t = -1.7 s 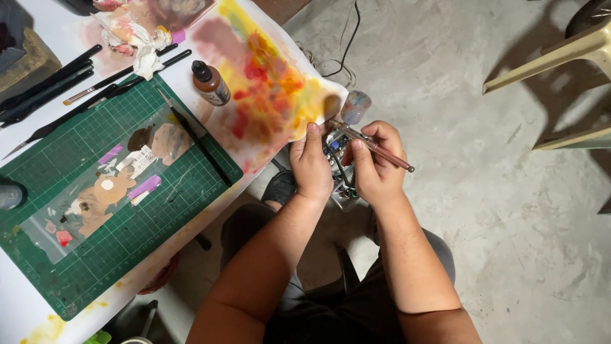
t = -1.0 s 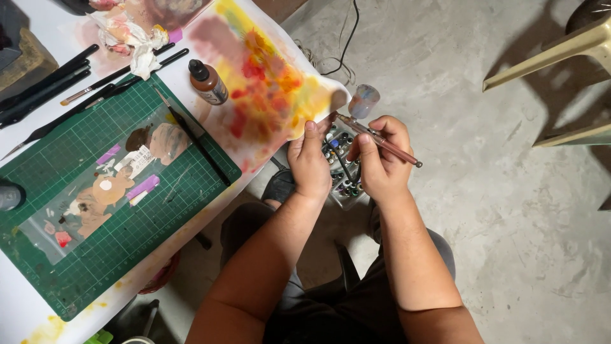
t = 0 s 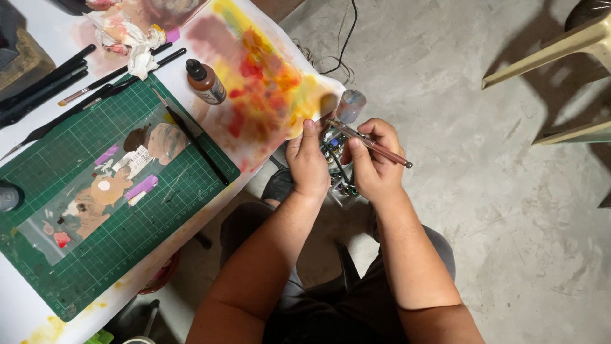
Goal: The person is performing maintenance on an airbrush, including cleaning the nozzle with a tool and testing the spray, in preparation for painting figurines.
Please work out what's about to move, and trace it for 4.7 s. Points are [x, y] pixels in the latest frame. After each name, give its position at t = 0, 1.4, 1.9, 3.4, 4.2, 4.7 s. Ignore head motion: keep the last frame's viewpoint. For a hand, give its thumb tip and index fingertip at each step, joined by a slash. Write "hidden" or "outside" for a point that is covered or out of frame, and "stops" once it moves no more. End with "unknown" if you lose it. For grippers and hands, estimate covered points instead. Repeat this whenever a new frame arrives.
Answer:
airbrush with paint cup: [364, 139] [396, 131] [439, 123] [365, 140] [362, 137] [398, 130]
left hand: [316, 119]/[321, 112] [309, 118]/[326, 112] [306, 119]/[326, 114] [310, 121]/[304, 113] [310, 122]/[301, 114] [330, 146]/[326, 140]
right hand: [354, 139]/[361, 130] [382, 128]/[391, 112] [429, 119]/[441, 105] [355, 138]/[359, 125] [351, 136]/[359, 127] [386, 124]/[384, 114]

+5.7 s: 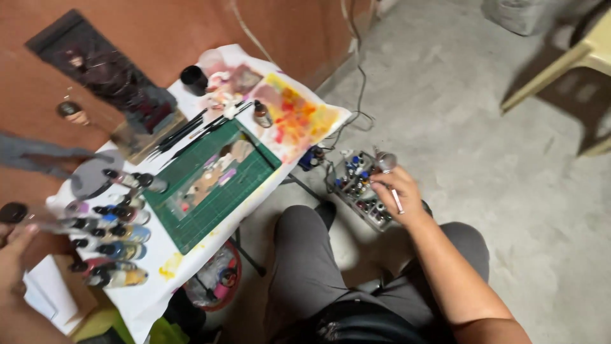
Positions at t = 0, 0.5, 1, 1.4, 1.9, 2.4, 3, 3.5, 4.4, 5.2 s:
airbrush with paint cup: [390, 183] [385, 198] [406, 172] [396, 143] [406, 147] [400, 159] [418, 157] [414, 158] stops
clear plastic bottle: [43, 225] [51, 223] [226, 191] [373, 165] [381, 162] [367, 182] [381, 147] [386, 127] [387, 118] [384, 118]
black bottle cap: [12, 213] [153, 193] [286, 173] [387, 158] [392, 157] [391, 168] [407, 158] [404, 159] stops
left hand: [36, 225]/[28, 218] [50, 205]/[53, 210] unknown
right hand: [374, 183]/[373, 179] [368, 198]/[366, 192] [391, 170]/[389, 166] [385, 147]/[384, 143] [391, 149]/[403, 150] [390, 177]/[387, 162] [397, 169]/[403, 146] [394, 168]/[401, 147] stops

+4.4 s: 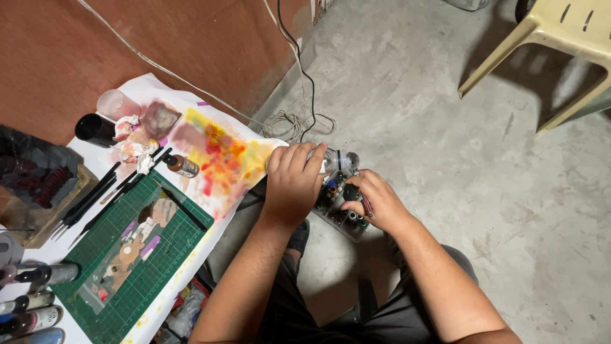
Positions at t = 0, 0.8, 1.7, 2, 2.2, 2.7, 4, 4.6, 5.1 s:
left hand: [331, 166]/[324, 145] [325, 162]/[323, 146] [326, 164]/[323, 146] [335, 173]/[323, 149] [337, 177]/[321, 151] [331, 169]/[322, 148] [320, 159]/[325, 147] [320, 159]/[324, 147] [337, 180]/[321, 154]

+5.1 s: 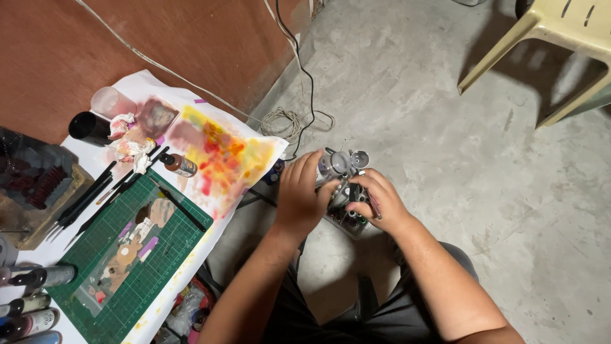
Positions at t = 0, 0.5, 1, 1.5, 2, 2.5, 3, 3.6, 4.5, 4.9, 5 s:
airbrush with paint cup: [368, 189] [364, 190] [364, 185] [376, 181] [379, 167] [377, 164] [374, 178] [375, 179] [372, 178] [370, 182] [368, 183]
clear plastic bottle: [325, 168] [332, 199] [342, 208] [352, 198] [242, 273] outside outside outside outside stops
black bottle cap: [357, 193] [354, 195] [360, 193] [361, 187] [249, 257] outside outside outside outside hidden hidden
left hand: [338, 178]/[321, 152] [339, 212]/[335, 183] [350, 217]/[340, 192] [348, 205]/[334, 190] [254, 288]/[219, 266] outside outside outside [265, 269]/[276, 259] [286, 240]/[290, 238] [290, 242]/[291, 242]
right hand: [345, 205]/[349, 179] [348, 209]/[347, 184] [353, 202]/[352, 185] [362, 177]/[364, 190] [374, 163]/[370, 171] [370, 165]/[367, 170] [363, 177]/[362, 184] [361, 178]/[361, 186] [359, 178]/[362, 185] [357, 183]/[360, 189] [353, 185]/[356, 188]

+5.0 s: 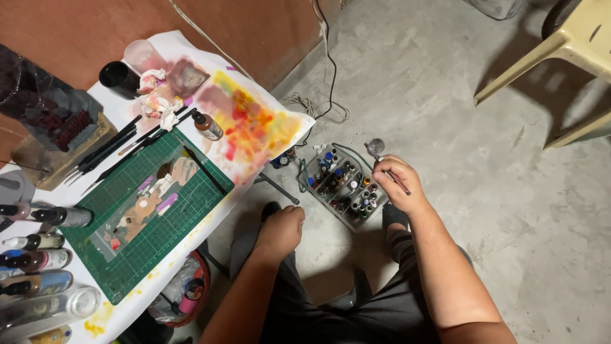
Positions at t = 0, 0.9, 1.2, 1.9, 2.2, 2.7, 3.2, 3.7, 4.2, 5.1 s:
airbrush with paint cup: [389, 171] [370, 175] [372, 171] [369, 178] [370, 180] [369, 181] [369, 177] [370, 158] [348, 127] [337, 123]
left hand: [300, 220]/[301, 221] [329, 204]/[339, 208] [326, 207]/[338, 210] [326, 210]/[336, 214] [326, 210]/[335, 214] [326, 211]/[336, 215] [326, 210]/[335, 215] [325, 210]/[333, 216] [321, 211]/[326, 218] [329, 209]/[334, 216]
right hand: [374, 171]/[376, 175] [354, 176]/[356, 171] [357, 176]/[360, 174] [352, 182]/[356, 180] [353, 185]/[355, 182] [352, 187]/[354, 181] [355, 178]/[353, 176] [362, 157]/[363, 146] [339, 127]/[339, 115] [328, 123]/[328, 115]

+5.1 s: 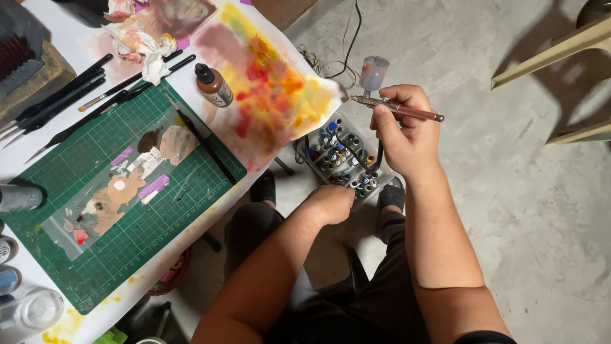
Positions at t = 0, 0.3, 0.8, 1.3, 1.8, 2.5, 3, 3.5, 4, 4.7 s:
airbrush with paint cup: [393, 107] [391, 107] [392, 109] [392, 109] [393, 110] [390, 110] [389, 113] [384, 114] stops
right hand: [381, 105]/[382, 94] [380, 106]/[381, 90] [379, 108]/[380, 96] [379, 108]/[380, 97] [380, 109]/[381, 97] [377, 110]/[378, 94] [375, 111]/[377, 97] stops

